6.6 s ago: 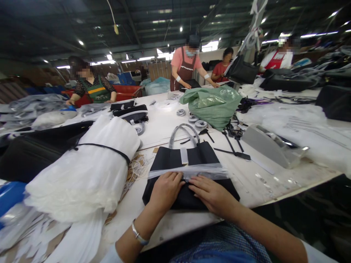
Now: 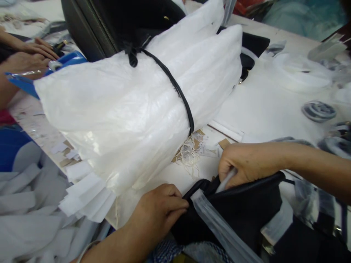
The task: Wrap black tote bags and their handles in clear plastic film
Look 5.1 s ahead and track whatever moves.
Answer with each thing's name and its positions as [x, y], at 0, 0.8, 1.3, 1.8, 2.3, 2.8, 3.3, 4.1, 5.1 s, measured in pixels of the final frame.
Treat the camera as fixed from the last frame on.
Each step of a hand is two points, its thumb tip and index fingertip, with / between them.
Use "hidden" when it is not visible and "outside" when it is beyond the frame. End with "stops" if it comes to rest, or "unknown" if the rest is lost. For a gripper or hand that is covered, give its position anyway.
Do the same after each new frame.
black tote bag: [255, 223] [265, 231] [271, 236] [272, 240] [272, 240] [262, 236] [248, 228] [262, 242] [219, 228]
long white foam strip: [226, 180] [219, 191] [215, 197] [209, 200] [213, 204] [199, 205] [222, 220] [203, 193] hidden

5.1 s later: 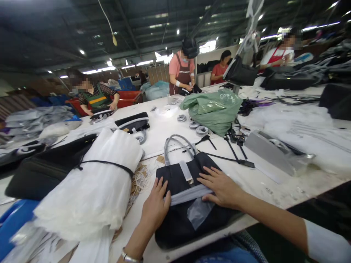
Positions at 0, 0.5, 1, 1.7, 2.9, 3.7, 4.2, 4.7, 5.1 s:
black tote bag: [193, 201] [201, 195] [189, 189] stops
coiled plastic-wrapped strap: [202, 131] [202, 131] [202, 131] [202, 131] [196, 124] [193, 141] [196, 148] [192, 147] [199, 153]
left hand: [169, 193]/[167, 182] [167, 200]/[167, 187] [170, 144]/[165, 137] [168, 129]/[171, 130] [173, 113]/[174, 112] [192, 131]/[191, 128] [198, 146]/[196, 141] [187, 136]/[188, 139] [176, 137]/[175, 123]
right hand: [203, 201]/[197, 180] [204, 143]/[201, 139] [183, 145]/[183, 144] [181, 131]/[177, 134] [198, 128]/[199, 130] [208, 121]/[195, 133] [203, 144]/[199, 137] [231, 144]/[204, 146] [203, 152]/[198, 154]

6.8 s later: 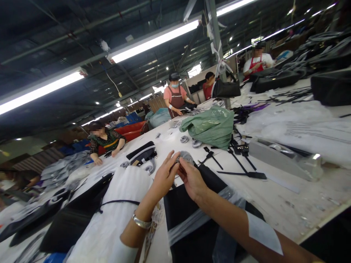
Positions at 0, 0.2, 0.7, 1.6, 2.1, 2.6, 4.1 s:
coiled plastic-wrapped strap: [183, 161] [183, 162] [178, 175] [183, 176] [181, 176] [183, 172] [187, 177]
small white paper strip: [283, 183] [283, 183] [278, 184] [271, 185] [252, 176] [182, 182] [178, 177]
left hand: [178, 164]/[180, 153] [177, 166]/[176, 154] [173, 176]/[172, 164] [178, 178]/[178, 165] stops
right hand: [181, 158]/[181, 161] [180, 161]/[179, 164] [253, 170]/[251, 170] [280, 191]/[275, 188] [256, 183]/[255, 179] [188, 184]/[191, 189] [184, 180]/[182, 180]

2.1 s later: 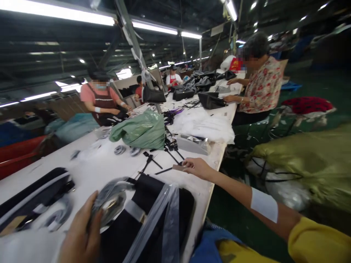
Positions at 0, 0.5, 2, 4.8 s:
small white paper strip: [180, 167] [91, 227] [83, 222] hidden
right hand: [185, 170]/[184, 167] [120, 210]/[128, 212] [112, 209]/[112, 209] [161, 178]/[158, 172]

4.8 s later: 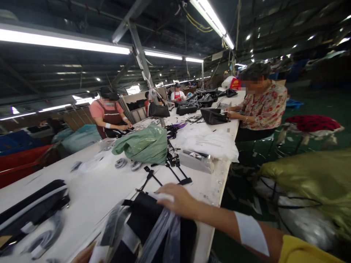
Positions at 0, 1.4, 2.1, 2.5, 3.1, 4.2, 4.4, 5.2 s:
coiled plastic-wrapped strap: hidden [108, 236] [121, 224] [124, 226] [122, 225] [107, 206] stops
small white paper strip: hidden [90, 253] [98, 253] [101, 257] [100, 253] hidden hidden hidden
right hand: [160, 200]/[156, 193] [210, 167]/[212, 169] [100, 253]/[109, 258] [102, 256]/[118, 262] [101, 252]/[104, 227] [153, 198]/[151, 193] [156, 203]/[153, 200] [145, 188]/[141, 188]

